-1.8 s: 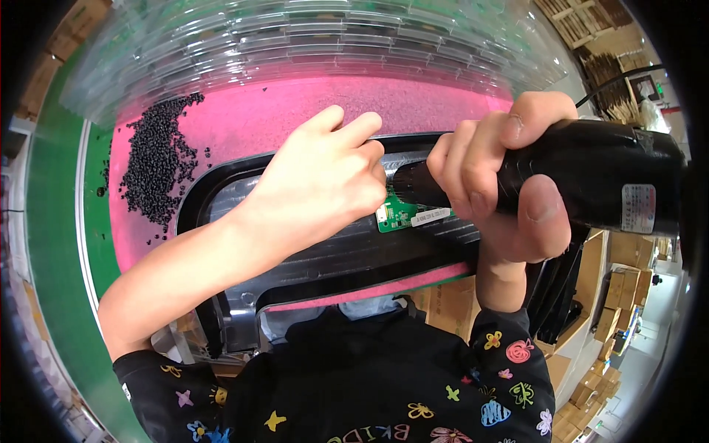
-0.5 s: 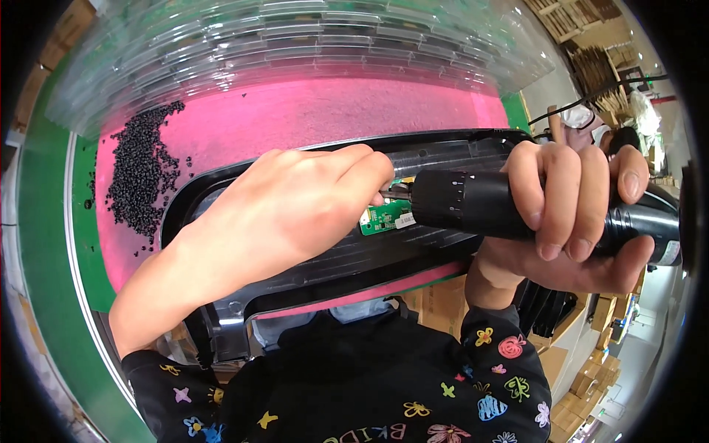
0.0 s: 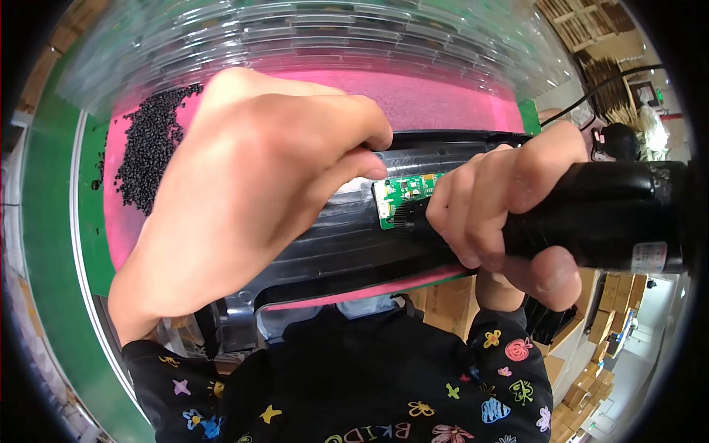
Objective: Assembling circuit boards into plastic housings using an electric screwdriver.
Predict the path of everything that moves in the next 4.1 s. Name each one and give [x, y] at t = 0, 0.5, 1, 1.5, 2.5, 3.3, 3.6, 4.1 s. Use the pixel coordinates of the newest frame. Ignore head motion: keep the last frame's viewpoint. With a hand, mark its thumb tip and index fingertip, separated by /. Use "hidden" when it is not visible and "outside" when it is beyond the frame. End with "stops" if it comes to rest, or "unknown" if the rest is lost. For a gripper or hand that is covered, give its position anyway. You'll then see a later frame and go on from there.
black electric screwdriver: [554, 219] [542, 236] [551, 242] [561, 249] [569, 215] [525, 105] [519, 104] [519, 104]
black plastic housing with circuit board: [343, 238] [343, 238] [343, 238] [343, 238] [343, 238] [389, 224] [402, 207] [514, 253]
left hand: [362, 161]/[365, 142] [366, 194]/[340, 182] [373, 220]/[386, 204] [386, 267]/[416, 200] [323, 160]/[348, 123] [258, 183]/[243, 154] [262, 148]/[256, 130] [207, 119]/[218, 93]
right hand: [542, 286]/[531, 173] [461, 341]/[472, 246] [627, 315]/[638, 239] [635, 316]/[653, 240] [595, 241]/[586, 181] [596, 137]/[578, 112] unknown

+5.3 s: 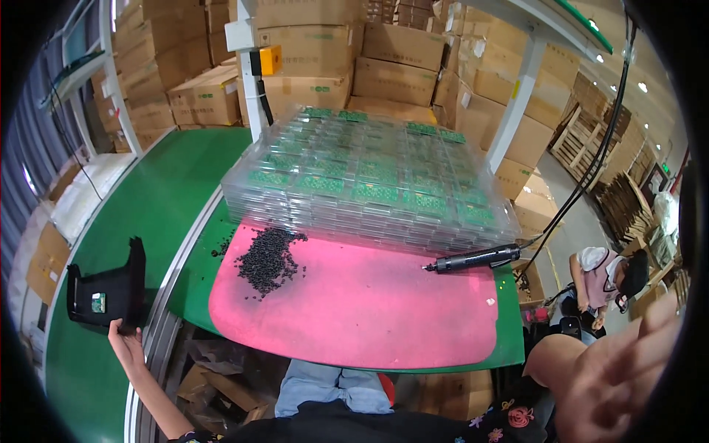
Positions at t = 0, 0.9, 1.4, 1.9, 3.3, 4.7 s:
black plastic housing with circuit board: [107, 297] [138, 362] stops
black plastic housing: hidden hidden [571, 369] [566, 381] [383, 328] [388, 321]
green circuit board: [452, 137] hidden hidden hidden hidden [389, 231]
left hand: [115, 317]/[119, 315] [291, 315]/[301, 318] [291, 338]/[281, 294] [276, 318]/[264, 307] [326, 297]/[334, 285] [374, 271]/[376, 220]
right hand: [592, 419]/[613, 424] outside [618, 329]/[637, 310] [542, 402]/[553, 396] [441, 139]/[435, 118] [385, 256]/[384, 216]

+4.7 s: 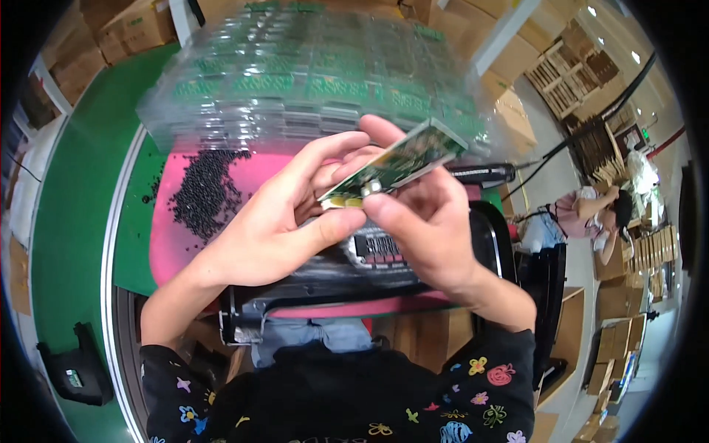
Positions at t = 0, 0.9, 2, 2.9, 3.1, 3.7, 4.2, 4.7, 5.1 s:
black electric screwdriver: [471, 175] [471, 175] [471, 175] [463, 154] [455, 147] [464, 221] [466, 229] [476, 242] [474, 243]
green circuit board: [393, 163] [394, 233] [382, 256] [384, 251] [383, 248] [386, 236] stops
left hand: [357, 218]/[352, 133] [356, 254]/[373, 212] [350, 278]/[360, 235] [357, 258]/[354, 218] [358, 253]/[352, 215] [377, 281]/[380, 269] [366, 260]/[370, 254] stops
right hand: [373, 194]/[367, 128] [419, 253]/[428, 213] [411, 271]/[411, 233] [486, 143]/[506, 132] [488, 131]/[470, 114] [549, 192]/[504, 176] [556, 211]/[514, 196] [562, 271]/[542, 226] [561, 272]/[540, 230]

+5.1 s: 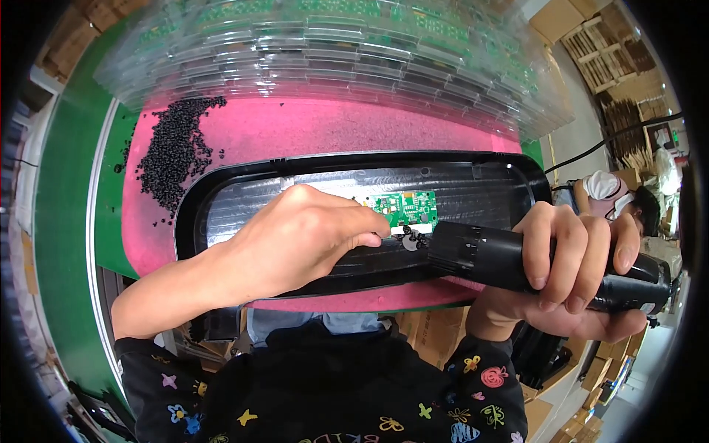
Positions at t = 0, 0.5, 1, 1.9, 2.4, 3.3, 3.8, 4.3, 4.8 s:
black electric screwdriver: [543, 266] [537, 272] [527, 275] [547, 187] [546, 167] [531, 248] [529, 252] [517, 261] [509, 265]
left hand: [376, 245]/[379, 231] [372, 254]/[371, 238] [371, 261]/[370, 241] [361, 232]/[352, 223] [353, 245]/[354, 234] [378, 238]/[382, 229] [374, 238]/[381, 223] [373, 238]/[379, 227] [372, 242]/[374, 232]
right hand: [632, 331]/[628, 260] [625, 340]/[623, 267] [608, 353]/[610, 275] [632, 209]/[556, 140] [608, 166]/[529, 125] [635, 302]/[613, 228] [629, 314]/[617, 245] [609, 338]/[602, 268] [606, 347]/[600, 272]

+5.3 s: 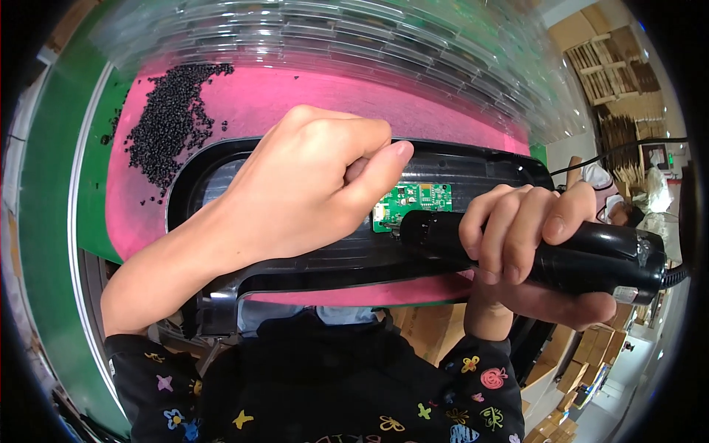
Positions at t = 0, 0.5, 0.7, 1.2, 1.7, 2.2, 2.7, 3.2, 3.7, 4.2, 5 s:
black electric screwdriver: [532, 249] [530, 245] [528, 221] [540, 215] [545, 228] [541, 218] [531, 201] [526, 207] [524, 207] [524, 153] [576, 217]
left hand: [396, 154]/[360, 169] [381, 159]/[383, 145] [382, 174]/[387, 156] [374, 193]/[372, 179] [376, 216]/[381, 197] [377, 199]/[381, 186] [360, 180]/[369, 172] [362, 179]/[362, 170] [359, 178]/[357, 170] [360, 185]/[356, 176] [376, 198]/[382, 180]
right hand: [609, 336]/[567, 222] [546, 394]/[485, 225] [540, 384]/[471, 207] [547, 354]/[454, 213] [648, 289]/[605, 205] [648, 261]/[604, 182] [628, 240]/[566, 149] [616, 267]/[553, 159] [603, 278]/[541, 155] [572, 176]/[477, 103] [637, 239]/[579, 175]

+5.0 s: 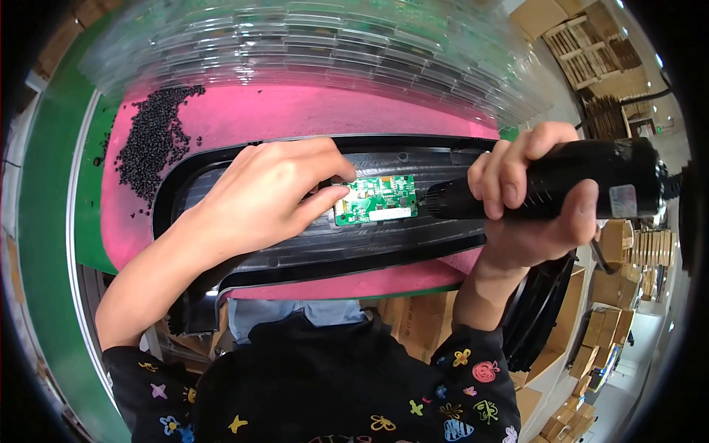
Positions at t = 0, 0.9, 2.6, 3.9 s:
black electric screwdriver: [539, 185] [536, 188] [457, 110] [457, 110]
black plastic housing: [343, 213] [343, 213] [37, 321] hidden
green circuit board: [376, 200] [376, 200] [32, 330] hidden
left hand: [338, 192]/[343, 175] [143, 208]/[136, 239] [56, 331]/[57, 303] [101, 247]/[118, 211]
right hand: [608, 193]/[531, 138] [580, 192]/[510, 142] unknown

